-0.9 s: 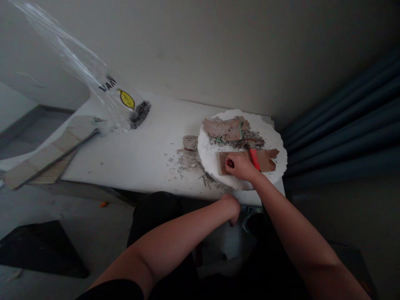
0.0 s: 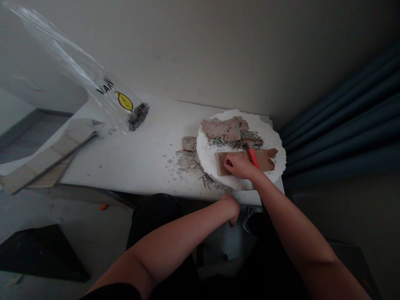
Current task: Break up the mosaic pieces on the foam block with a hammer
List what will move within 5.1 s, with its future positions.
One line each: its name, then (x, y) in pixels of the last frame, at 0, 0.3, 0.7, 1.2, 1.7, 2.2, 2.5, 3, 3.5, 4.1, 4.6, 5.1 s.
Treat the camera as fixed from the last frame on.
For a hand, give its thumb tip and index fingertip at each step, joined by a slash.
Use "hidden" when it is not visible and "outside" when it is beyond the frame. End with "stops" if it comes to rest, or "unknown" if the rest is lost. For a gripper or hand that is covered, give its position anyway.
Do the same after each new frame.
right hand: (226, 165)/(226, 167) (226, 166)/(225, 167) (226, 163)/(225, 163) (226, 165)/(224, 166) (226, 165)/(224, 165) (227, 163)/(225, 163) (228, 164)/(227, 165) (232, 156)/(228, 157) (221, 166)/(217, 165) (226, 167)/(226, 168) stops

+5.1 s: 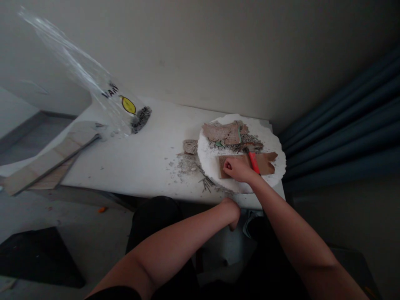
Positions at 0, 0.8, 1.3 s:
right hand: (226, 169)/(226, 170) (228, 164)/(226, 166) (216, 177)/(213, 160)

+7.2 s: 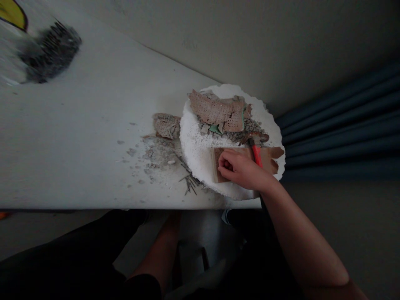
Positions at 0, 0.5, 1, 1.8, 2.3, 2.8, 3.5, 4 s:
hammer with red and black handle: (259, 162) (259, 162) (259, 162) (259, 162) (257, 174) (254, 174) (257, 177) (254, 174)
right hand: (221, 169)/(223, 170) (225, 168)/(224, 170) (229, 165)/(227, 166) (216, 190)/(212, 182) (253, 166)/(253, 163) (246, 170)/(248, 167) (255, 179)/(256, 176) (254, 177)/(257, 168)

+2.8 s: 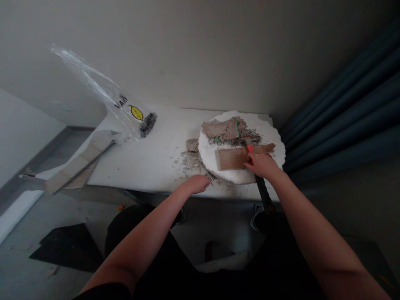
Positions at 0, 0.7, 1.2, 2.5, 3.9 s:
small metal nail: hidden hidden (209, 179) (216, 159) (218, 161)
left hand: (203, 189)/(206, 189) (204, 185)/(208, 184) (206, 182)/(207, 183) (221, 160)/(220, 161) (222, 160)/(219, 164)
right hand: (245, 164)/(248, 162) (252, 168)/(254, 167) (253, 168)/(256, 162) (252, 169)/(255, 160) (253, 182)/(257, 167)

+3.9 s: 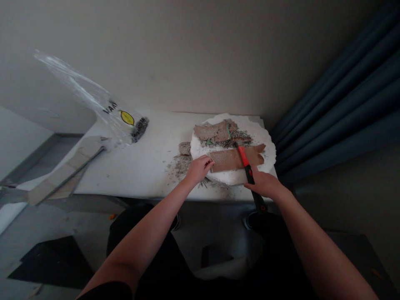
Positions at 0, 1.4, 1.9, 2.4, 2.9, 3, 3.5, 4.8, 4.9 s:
hammer with red and black handle: (248, 168) (238, 185) (241, 183) (241, 182) (237, 186) (240, 183) (240, 186) (234, 188) (235, 188)
left hand: (214, 163)/(211, 167) (215, 163)/(213, 167) (216, 164)/(212, 168) (215, 164)/(213, 168) (216, 164)/(213, 168) (216, 164)/(213, 169) (215, 165)/(213, 165) (214, 174)/(211, 162) (214, 175)/(211, 162)
right hand: (246, 183)/(249, 168) (244, 199)/(239, 175) (242, 197)/(238, 173) (242, 197)/(239, 173) (241, 198)/(237, 174) (242, 197)/(238, 173) (243, 199)/(239, 175) (239, 200)/(234, 178) (238, 199)/(234, 178)

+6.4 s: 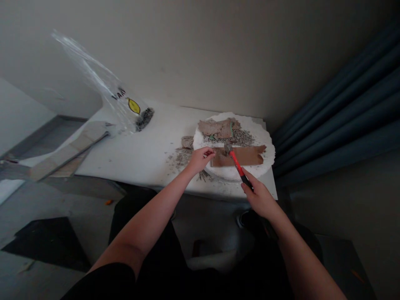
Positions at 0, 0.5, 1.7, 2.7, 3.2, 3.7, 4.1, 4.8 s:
hammer with red and black handle: (242, 175) (242, 175) (245, 175) (241, 178) (239, 180) (236, 182) (238, 178) (244, 174)
left hand: (215, 155)/(215, 155) (217, 156)/(217, 156) (218, 158)/(218, 158) (218, 159)/(217, 161) (217, 160)/(216, 161) (199, 155)/(202, 147) (196, 171)/(194, 171) (192, 168)/(192, 166)
right hand: (243, 185)/(241, 168) (243, 184)/(241, 168) (245, 185)/(245, 166) (241, 192)/(239, 171) (241, 192)/(238, 171) (236, 194)/(235, 173) (240, 189)/(239, 171) (244, 184)/(243, 168)

